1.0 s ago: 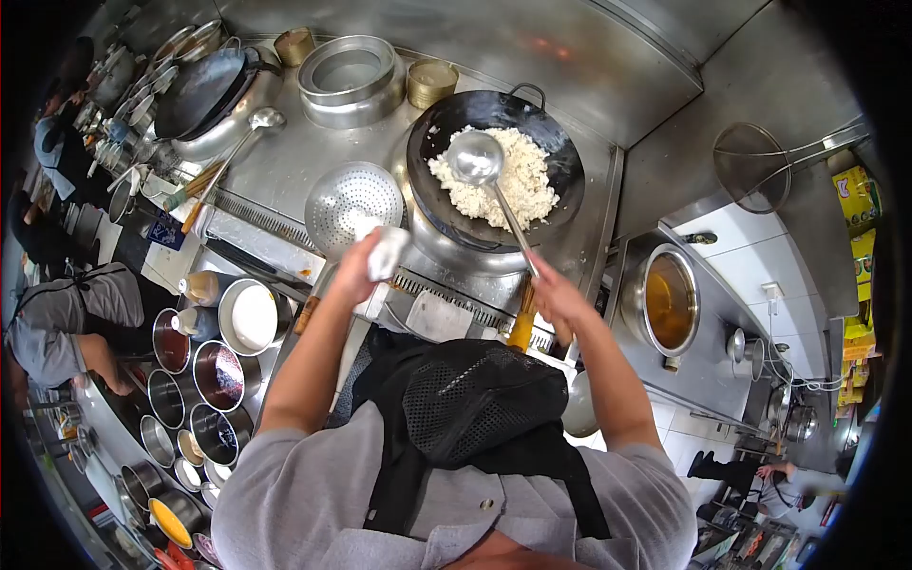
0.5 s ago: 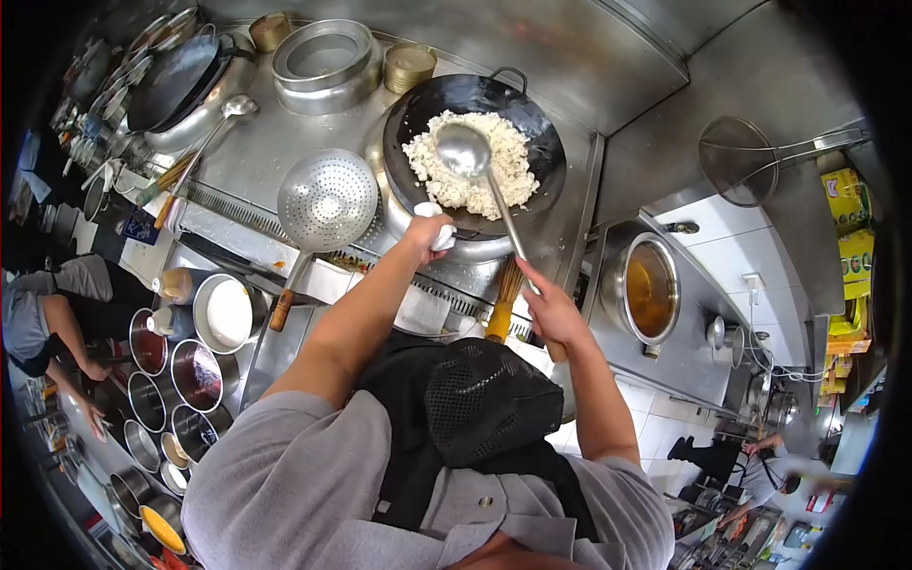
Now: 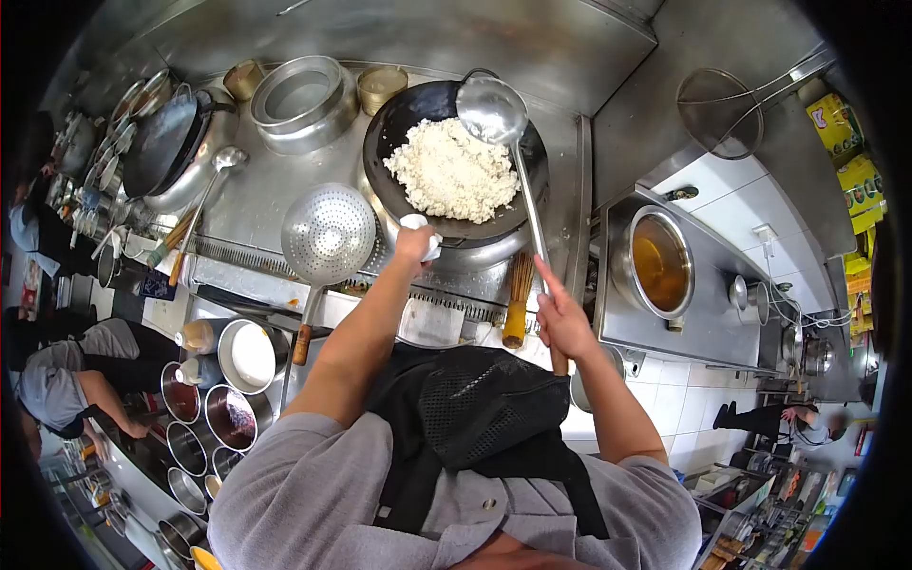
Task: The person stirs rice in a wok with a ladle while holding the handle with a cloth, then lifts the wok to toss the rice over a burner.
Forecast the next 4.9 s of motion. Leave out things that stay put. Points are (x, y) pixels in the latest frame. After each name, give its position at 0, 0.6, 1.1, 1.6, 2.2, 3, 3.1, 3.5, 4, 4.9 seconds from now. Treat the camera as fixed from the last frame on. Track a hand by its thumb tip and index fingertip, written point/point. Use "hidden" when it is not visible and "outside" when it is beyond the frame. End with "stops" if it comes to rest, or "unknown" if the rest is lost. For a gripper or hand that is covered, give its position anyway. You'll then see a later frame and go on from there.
long steel ladle with wooden grip: (520, 171) (455, 180) (450, 180) (499, 244) (523, 257) (482, 207) (486, 182) (474, 176) (504, 158) (499, 226)
black wok with rice: (455, 161) (448, 158) (453, 161) (443, 191) (454, 169) (454, 163) (455, 165) (456, 164) (457, 164) (453, 182)
white cloth: (422, 237) (420, 235) (428, 241) (416, 282) (427, 240) (428, 239) (428, 239) (427, 238) (426, 237) (422, 277)
left hand: (434, 224)/(432, 227) (431, 222)/(428, 225) (439, 229)/(440, 231) (429, 260)/(433, 259) (437, 227)/(439, 230) (440, 226)/(440, 231) (440, 228)/(440, 233) (438, 225)/(438, 229) (437, 224)/(437, 228) (429, 272)/(427, 265)
right hand: (542, 296)/(538, 259) (493, 269)/(490, 229) (492, 257)/(480, 210) (589, 357)/(574, 298) (584, 349)/(568, 306) (525, 294)/(514, 251) (522, 263)/(515, 218) (502, 249)/(505, 204) (519, 233)/(526, 190) (550, 311)/(535, 273)

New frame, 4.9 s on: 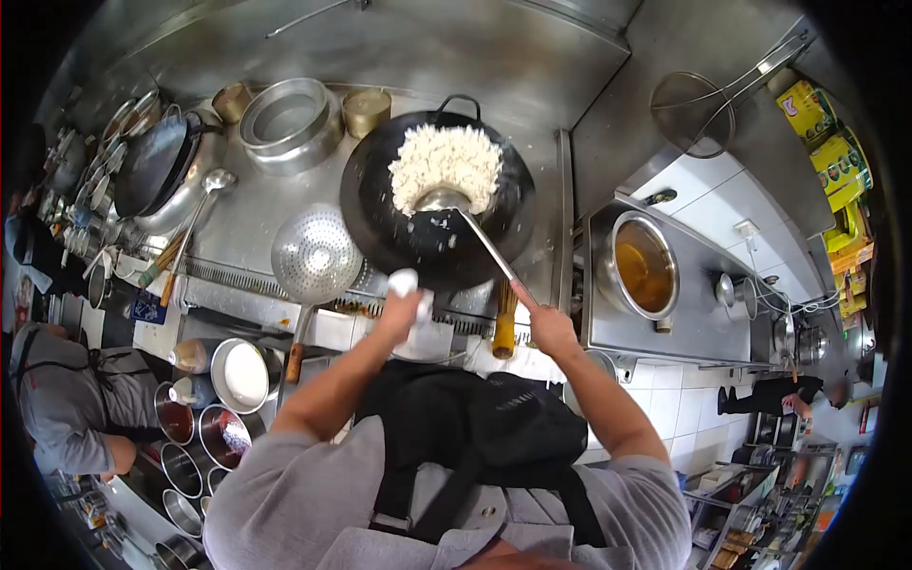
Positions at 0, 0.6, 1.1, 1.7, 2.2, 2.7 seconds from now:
long steel ladle with wooden grip: (483, 238) (531, 215) (381, 116) (300, 89) (268, 107) (525, 152)
black wok with rice: (437, 199) (442, 180) stops
white cloth: (410, 292) (376, 331) (310, 413) (320, 438) (267, 398) (356, 274)
left hand: (417, 287)/(415, 281) (366, 308)/(377, 314) (313, 400)/(307, 399) (331, 441)/(333, 436) (275, 398)/(279, 388) (351, 254)/(364, 268)
right hand: (538, 318)/(521, 282) (568, 295)/(563, 256) (411, 179)/(409, 146) (322, 158)/(324, 119) (305, 85)/(296, 88) (514, 257)/(544, 219)

